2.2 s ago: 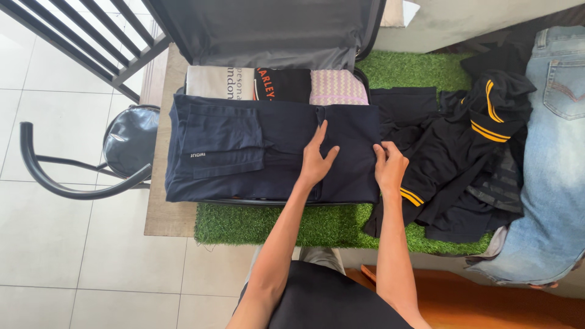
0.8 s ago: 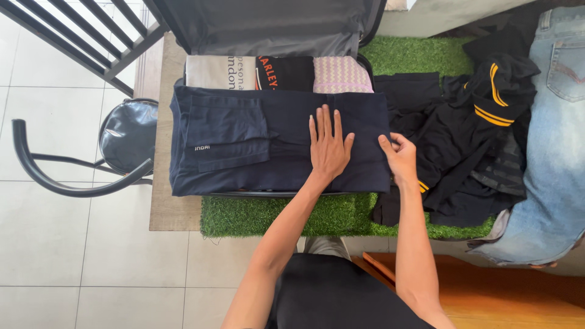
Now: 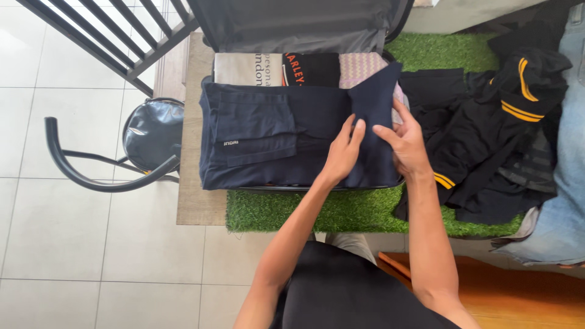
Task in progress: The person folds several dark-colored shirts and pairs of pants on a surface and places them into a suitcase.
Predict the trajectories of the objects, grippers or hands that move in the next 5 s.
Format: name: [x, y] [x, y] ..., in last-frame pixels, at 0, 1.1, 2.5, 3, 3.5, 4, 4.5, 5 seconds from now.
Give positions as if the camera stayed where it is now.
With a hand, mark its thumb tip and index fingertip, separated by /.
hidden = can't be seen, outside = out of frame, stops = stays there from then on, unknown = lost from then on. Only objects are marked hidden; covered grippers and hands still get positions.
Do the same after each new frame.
navy Hyundai T-shirt: [298, 137] [280, 133] [280, 134] [283, 132] [324, 136] [306, 132] [294, 133] [292, 133]
left hand: [361, 125]/[352, 115] [305, 128]/[286, 103] [293, 110]/[300, 89] [325, 117]/[308, 93] [360, 119]/[342, 97] [321, 111]/[324, 106] [275, 114]/[273, 108] [275, 134]/[265, 118]
right hand: [376, 129]/[386, 96] [353, 131]/[357, 123] [342, 132]/[341, 128] [345, 133]/[351, 109] [388, 128]/[382, 113] [338, 125]/[353, 89] [286, 149]/[289, 121] [306, 170]/[306, 164]

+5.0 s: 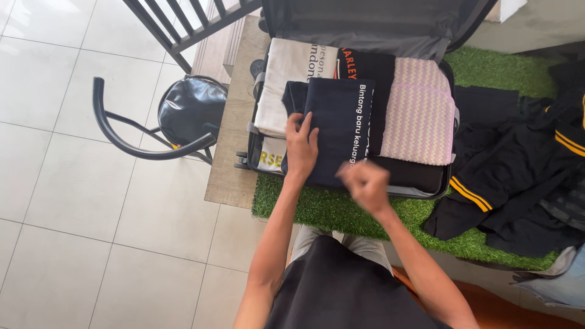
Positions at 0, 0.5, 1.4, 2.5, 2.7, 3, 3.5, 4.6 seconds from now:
navy Hyundai T-shirt: [335, 131] [358, 122] [341, 130] [420, 110] [424, 114] [423, 106] stops
left hand: [317, 129]/[310, 112] [354, 137]/[335, 110] [326, 124]/[333, 124] [404, 110]/[390, 92] [405, 124]/[390, 94] [402, 122]/[391, 91] [399, 143]/[390, 112] [426, 148]/[432, 128]
right hand: [345, 170]/[346, 164] [375, 120]/[379, 103] [379, 132]/[379, 121] [432, 119]/[440, 107] [434, 119]/[445, 106] [439, 124]/[460, 110] [431, 132]/[464, 109] [437, 69]/[445, 60]

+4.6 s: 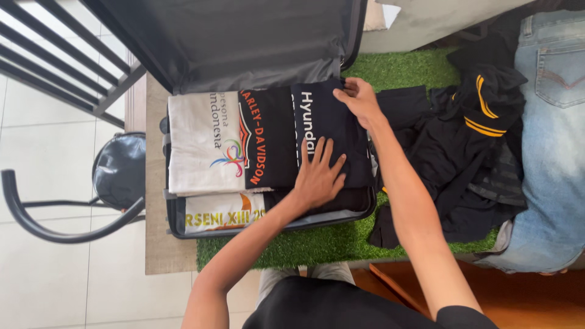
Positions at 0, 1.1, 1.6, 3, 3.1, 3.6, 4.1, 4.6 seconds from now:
left hand: [341, 177]/[341, 156] [342, 104]/[352, 87] [335, 106]/[360, 99] [359, 111]/[348, 88] [358, 109]/[347, 86] [344, 151]/[326, 120] [346, 186]/[356, 171] [354, 193]/[359, 177]
right hand: [338, 93]/[344, 82] [351, 168]/[367, 159] [347, 175]/[366, 156] [362, 171]/[366, 177] [361, 173]/[370, 178] [356, 155]/[366, 147] [363, 188]/[368, 185] [362, 189]/[364, 180]

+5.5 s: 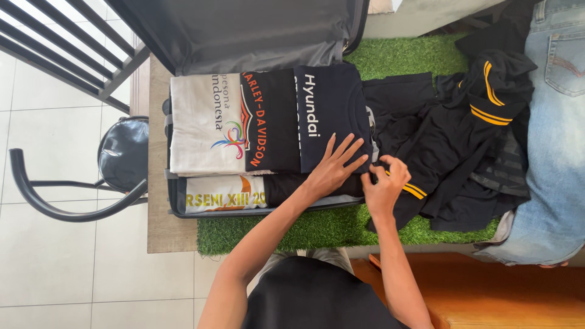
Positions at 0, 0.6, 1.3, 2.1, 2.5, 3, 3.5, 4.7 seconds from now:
left hand: [349, 169]/[366, 156] [348, 166]/[362, 153] [321, 118]/[304, 95] [305, 113]/[289, 94] [284, 90]/[272, 67] [286, 94]/[272, 72] [305, 98]/[287, 76] [343, 137]/[328, 108]
right hand: [367, 173]/[372, 166] [363, 171]/[368, 161] [341, 118]/[336, 103] [304, 98]/[301, 74] [305, 97]/[301, 73] [305, 97]/[308, 74] [302, 142]/[316, 109] [331, 87]/[343, 63]

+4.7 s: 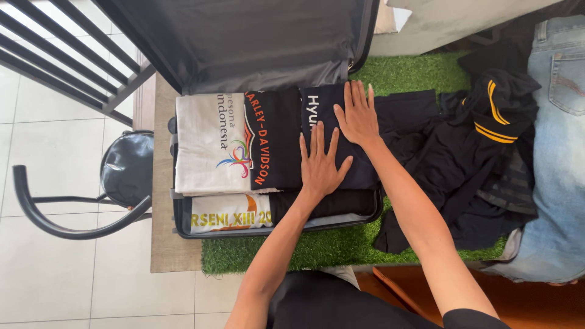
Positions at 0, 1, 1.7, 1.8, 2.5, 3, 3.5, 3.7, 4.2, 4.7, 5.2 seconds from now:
left hand: [350, 157]/[335, 128] [349, 113]/[338, 88] [363, 107]/[358, 84] [356, 106]/[352, 83] [341, 158]/[324, 133] [360, 167]/[344, 139] [342, 163]/[334, 140] [330, 152]/[315, 127] [297, 159]/[285, 137] [282, 174]/[260, 152] [282, 175]/[263, 154]
right hand: [337, 106]/[349, 84] [341, 153]/[354, 128] [344, 152]/[361, 132] [351, 146]/[363, 128] [334, 124]/[339, 101] [361, 126]/[361, 111] [349, 115]/[355, 100] [332, 109]/[343, 85] [333, 138]/[340, 113] [335, 173]/[343, 149] [377, 177]/[377, 167]

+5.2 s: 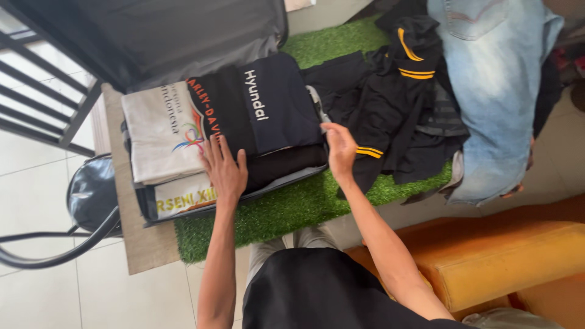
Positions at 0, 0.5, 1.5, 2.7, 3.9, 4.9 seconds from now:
black polo shirt with yellow stripes: [388, 101] [386, 111] [369, 135] [301, 145] [253, 223] [252, 206]
left hand: [241, 151]/[220, 137] [262, 155]/[256, 143] [343, 144]/[336, 140] [250, 143]/[247, 136] [147, 198]/[155, 198] [132, 178]/[120, 167]
right hand: [326, 133]/[325, 125] [365, 133]/[366, 129] [350, 171]/[337, 175] [357, 105]/[362, 94] [229, 185]/[208, 163] [344, 174]/[341, 160]

